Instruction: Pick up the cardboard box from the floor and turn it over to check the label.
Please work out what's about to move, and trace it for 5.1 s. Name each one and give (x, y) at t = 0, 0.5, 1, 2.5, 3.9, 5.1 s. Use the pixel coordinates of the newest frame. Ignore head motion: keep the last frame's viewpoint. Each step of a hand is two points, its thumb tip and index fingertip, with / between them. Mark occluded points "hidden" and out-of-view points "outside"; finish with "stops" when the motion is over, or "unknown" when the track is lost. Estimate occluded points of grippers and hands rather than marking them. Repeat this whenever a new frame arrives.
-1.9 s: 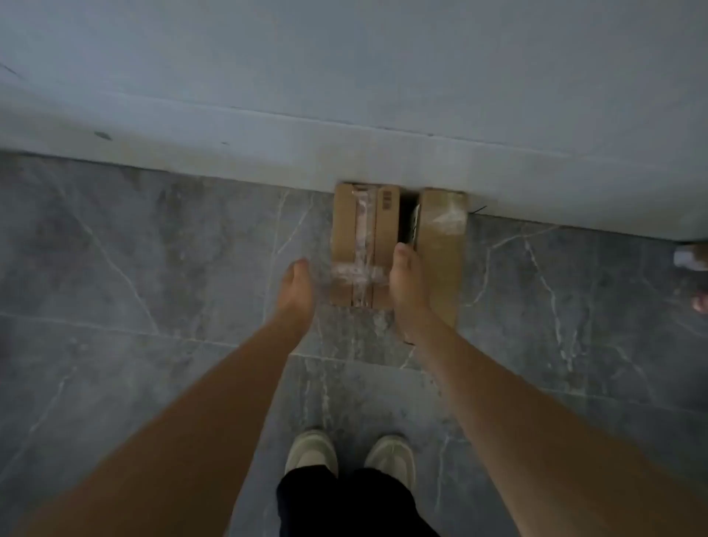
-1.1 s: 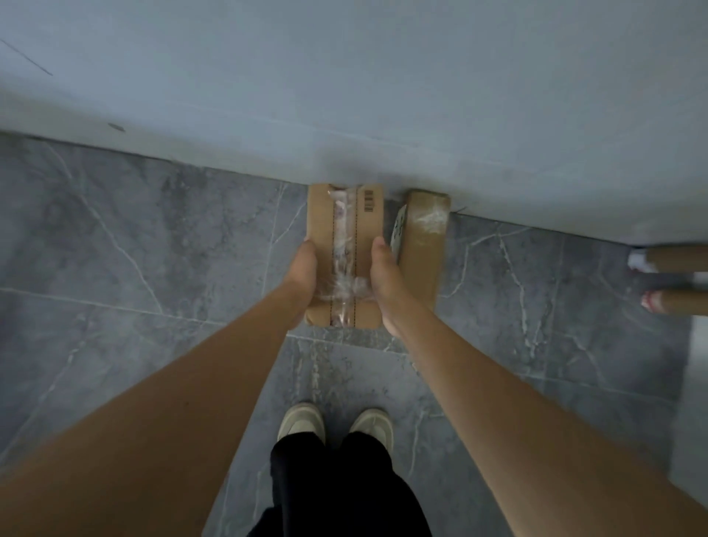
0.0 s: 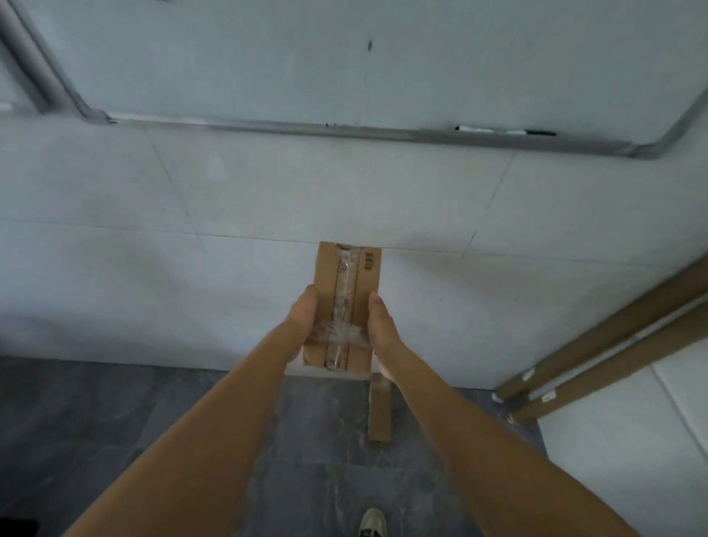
taped cardboard box with green note: (343, 308) (358, 133) outside outside outside outside
left hand: (312, 287)/(336, 300) (285, 61)/(350, 109) outside unknown
right hand: (373, 286)/(363, 296) (447, 67)/(390, 115) outside unknown

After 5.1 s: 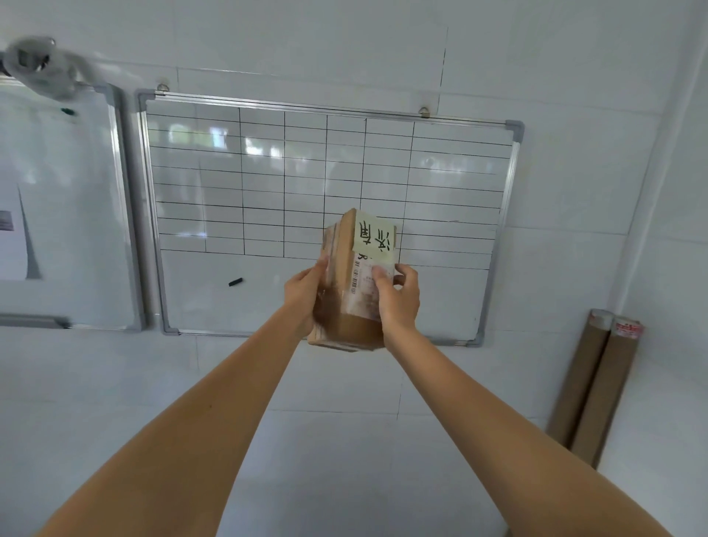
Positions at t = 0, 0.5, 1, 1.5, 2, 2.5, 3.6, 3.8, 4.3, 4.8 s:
taped cardboard box with green note: (356, 281) (362, 289) (363, 305) (374, 298) (354, 285) (364, 294) (353, 270) (362, 270) (359, 278) (342, 297)
left hand: (328, 257)/(332, 275) (361, 266)/(363, 282) (365, 282)/(361, 296) (340, 303)/(334, 309) (318, 276)/(312, 297) (326, 276)/(322, 292) (334, 261)/(326, 255) (344, 258)/(338, 253) (329, 255)/(353, 262) (307, 267)/(335, 273)
right hand: (379, 266)/(393, 266) (365, 271)/(387, 272) (365, 264)/(382, 269) (395, 269)/(427, 289) (390, 273)/(395, 284) (402, 278)/(397, 282) (364, 267)/(372, 273) (375, 256)/(373, 257) (385, 255)/(354, 268) (368, 270)/(339, 280)

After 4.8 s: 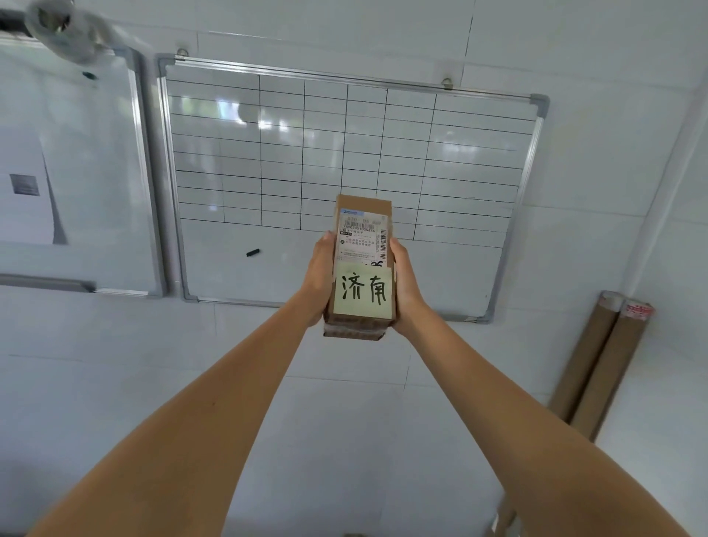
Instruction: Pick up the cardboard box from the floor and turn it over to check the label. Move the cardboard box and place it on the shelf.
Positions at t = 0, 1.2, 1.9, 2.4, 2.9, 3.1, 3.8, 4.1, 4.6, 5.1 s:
taped cardboard box with green note: (362, 267) (163, 370) outside hidden hidden hidden hidden hidden hidden hidden
left hand: (329, 235)/(356, 243) (115, 317)/(131, 333) outside unknown
right hand: (388, 241)/(359, 251) (180, 315)/(133, 346) outside unknown

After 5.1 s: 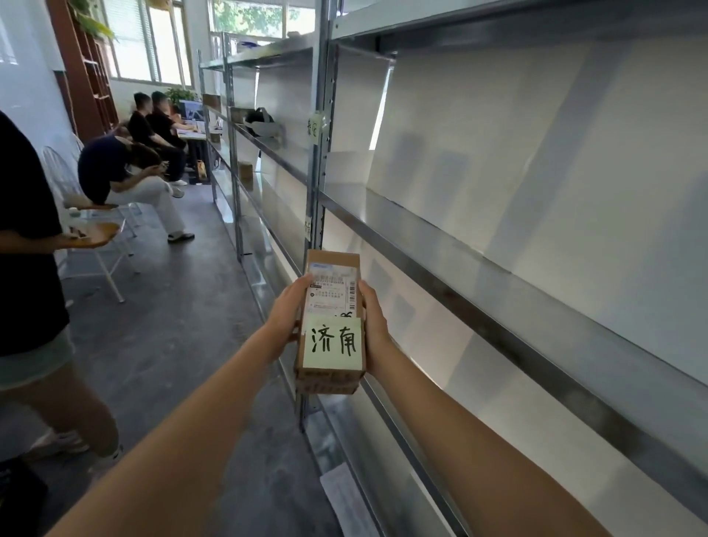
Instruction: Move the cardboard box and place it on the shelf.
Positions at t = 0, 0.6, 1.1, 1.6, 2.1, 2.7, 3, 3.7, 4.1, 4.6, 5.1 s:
taped cardboard box with green note: (331, 321) (304, 270) (299, 254) (297, 246) (272, 236) (242, 173) (238, 148) (239, 208) (248, 224) (296, 258) (338, 279)
left hand: (310, 276)/(324, 293) (291, 232)/(300, 248) (290, 221)/(296, 231) (295, 225)/(298, 226) (288, 223)/(297, 230) (270, 158)/(287, 181) (263, 131)/(297, 151) (267, 193)/(293, 213) (275, 220)/(282, 255) (302, 257)/(310, 273) (336, 270)/(339, 280)
right hand: (354, 284)/(331, 301) (319, 237)/(309, 256) (318, 237)/(305, 249) (309, 229)/(309, 250) (300, 231)/(297, 244) (289, 169)/(294, 182) (282, 136)/(297, 155) (272, 198)/(294, 223) (291, 224)/(301, 245) (329, 276)/(351, 311) (362, 299)/(366, 312)

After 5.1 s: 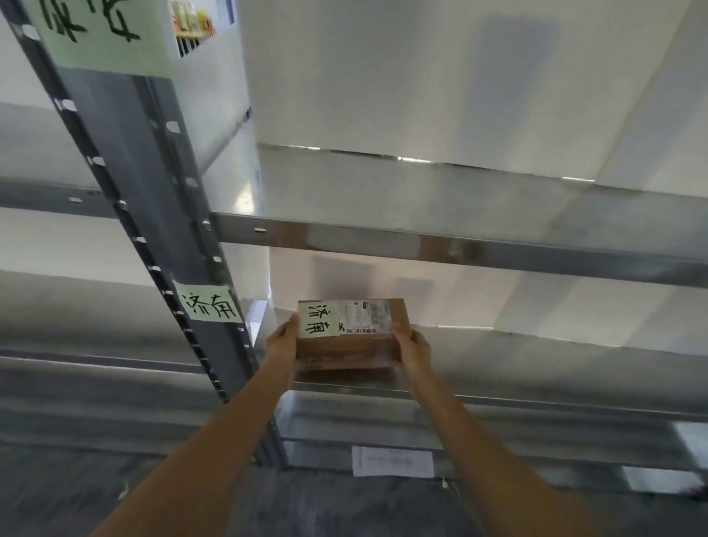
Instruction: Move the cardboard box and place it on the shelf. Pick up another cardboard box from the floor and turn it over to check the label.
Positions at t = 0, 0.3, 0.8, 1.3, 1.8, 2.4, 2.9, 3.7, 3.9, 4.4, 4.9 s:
taped cardboard box with green note: (351, 333) (353, 335) (351, 329) (324, 335) (319, 358) hidden hidden hidden hidden hidden hidden
left hand: (298, 317)/(307, 324) (301, 323)/(310, 329) (309, 298)/(318, 312) (384, 316)/(397, 303) outside unknown
right hand: (390, 324)/(392, 332) (391, 333)/(394, 341) (397, 320)/(412, 335) (491, 368)/(466, 367) outside unknown

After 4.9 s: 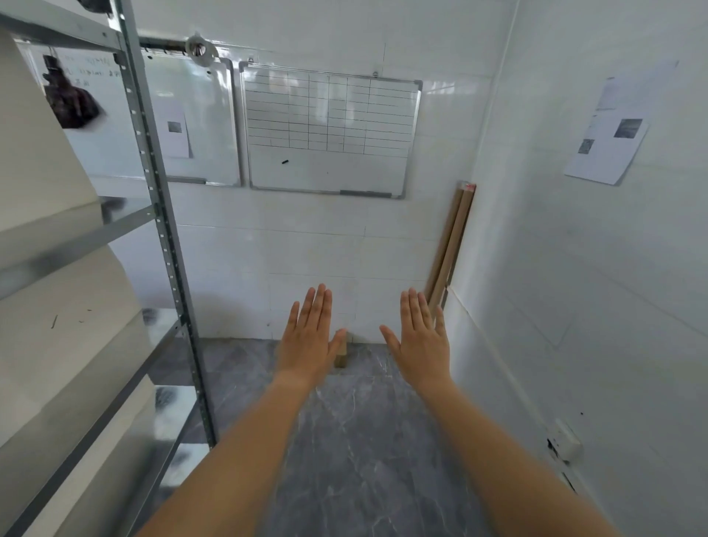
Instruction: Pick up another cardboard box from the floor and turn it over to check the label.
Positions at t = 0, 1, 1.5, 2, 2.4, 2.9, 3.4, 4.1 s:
left hand: (342, 327)/(322, 288) (362, 243)/(349, 227) (352, 227)/(342, 215) (362, 212)/(351, 204) (355, 220)/(344, 216) (335, 244)/(329, 236) (338, 254)/(331, 254) (332, 305)/(326, 306)
right hand: (385, 320)/(407, 296) (394, 242)/(406, 229) (377, 227)/(387, 219) (380, 216)/(388, 208) (369, 228)/(376, 219) (353, 245)/(361, 245) (355, 267)/(360, 263) (353, 313)/(359, 313)

